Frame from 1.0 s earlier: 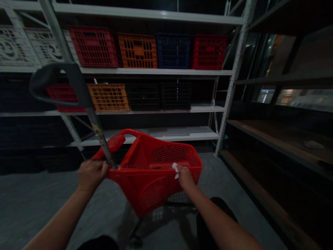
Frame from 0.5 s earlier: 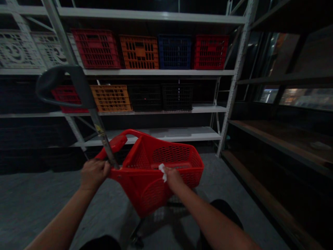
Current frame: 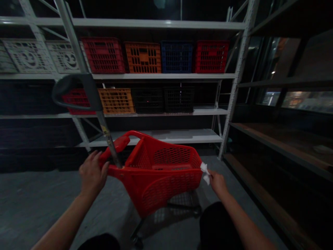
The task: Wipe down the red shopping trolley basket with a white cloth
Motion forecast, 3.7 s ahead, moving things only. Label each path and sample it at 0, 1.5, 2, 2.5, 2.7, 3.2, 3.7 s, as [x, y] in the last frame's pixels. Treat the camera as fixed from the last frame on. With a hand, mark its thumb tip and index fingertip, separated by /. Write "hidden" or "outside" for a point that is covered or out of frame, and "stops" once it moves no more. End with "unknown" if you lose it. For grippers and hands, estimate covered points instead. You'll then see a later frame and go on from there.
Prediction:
white cloth: [205, 173] hidden hidden [175, 241] [159, 229] [151, 222] [149, 216]
right hand: [210, 177]/[205, 171] [159, 156]/[161, 157] [162, 157]/[163, 159] [162, 159]/[163, 159] [161, 168]/[161, 157] [153, 221]/[152, 216] [155, 220]/[152, 212]

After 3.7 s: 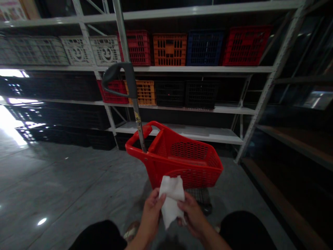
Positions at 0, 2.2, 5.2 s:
white cloth: [172, 199] [155, 153] [180, 172]
left hand: [166, 196]/[168, 195] [143, 148]/[140, 149] unknown
right hand: [177, 203]/[174, 196] [153, 161]/[149, 150] [183, 180]/[178, 170]

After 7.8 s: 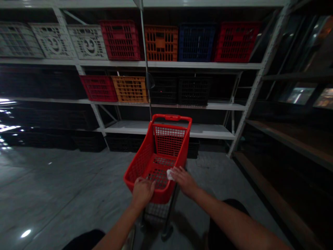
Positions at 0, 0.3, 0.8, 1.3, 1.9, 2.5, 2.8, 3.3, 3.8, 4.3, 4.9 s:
red shopping trolley: [159, 161] [159, 164] [159, 168] [160, 166] [160, 166] [156, 171] [154, 170] [156, 165] [155, 164] [152, 166] [150, 165]
white cloth: [170, 174] [165, 181] [176, 159] [151, 180] [163, 168] [196, 141] [204, 139] [204, 141] [207, 144] [201, 146] [195, 142]
left hand: [155, 181]/[153, 187] [147, 185]/[145, 193] [134, 191]/[132, 198] [145, 194]/[143, 195] [141, 193]/[141, 194] [119, 195]/[119, 196] [140, 180]/[138, 171] [171, 158]/[170, 160] [170, 157]/[170, 161] [168, 159]/[168, 162] [155, 162]/[154, 165]
right hand: [177, 181]/[169, 175] [162, 196]/[156, 187] [179, 164]/[173, 160] [150, 196]/[144, 186] [160, 178]/[156, 170] [199, 146]/[193, 141] [201, 148]/[196, 139] [201, 149]/[202, 139] [196, 149]/[205, 144] [192, 152]/[200, 145] [198, 143]/[192, 140]

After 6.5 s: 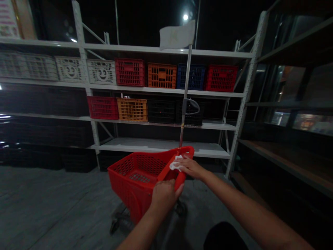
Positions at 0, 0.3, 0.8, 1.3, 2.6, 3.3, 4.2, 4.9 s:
red shopping trolley: [148, 181] [148, 180] [148, 180] [148, 180] [150, 180] [142, 184] [142, 183] [147, 182]
white cloth: [176, 163] [177, 158] [172, 171] [181, 154] [191, 153] [170, 168] [180, 168] [187, 167]
left hand: [182, 184]/[174, 187] [180, 186]/[172, 190] [176, 188]/[169, 192] [171, 190]/[164, 194] [171, 189]/[165, 190] [166, 175]/[156, 166] [160, 177]/[152, 169] [166, 175]/[157, 167]
right hand: [181, 166]/[174, 164] [180, 156]/[179, 159] [172, 166]/[175, 167] [183, 155]/[184, 159] [187, 156]/[185, 150] [174, 169]/[171, 172] [188, 176]/[179, 171] [186, 168]/[184, 167]

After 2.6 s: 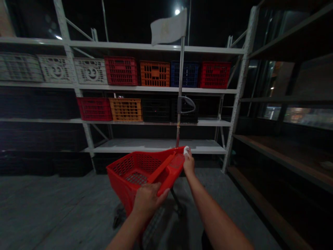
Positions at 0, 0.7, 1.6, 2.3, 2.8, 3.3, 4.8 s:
red shopping trolley: [146, 181] [137, 185] [137, 185] [142, 183] [142, 183] [143, 180] [153, 182]
white cloth: [186, 151] [166, 167] [176, 167] [183, 166] [183, 163] [184, 168] hidden
left hand: [167, 188]/[161, 189] [162, 174]/[152, 166] [156, 177]/[147, 169] [162, 174]/[153, 167] [161, 176]/[153, 168] [156, 175]/[149, 166] [140, 176]/[143, 181]
right hand: [183, 155]/[181, 148] [170, 168]/[167, 171] [184, 174]/[174, 169] [182, 166]/[179, 165] [182, 162]/[181, 163] [182, 164]/[181, 167] unknown

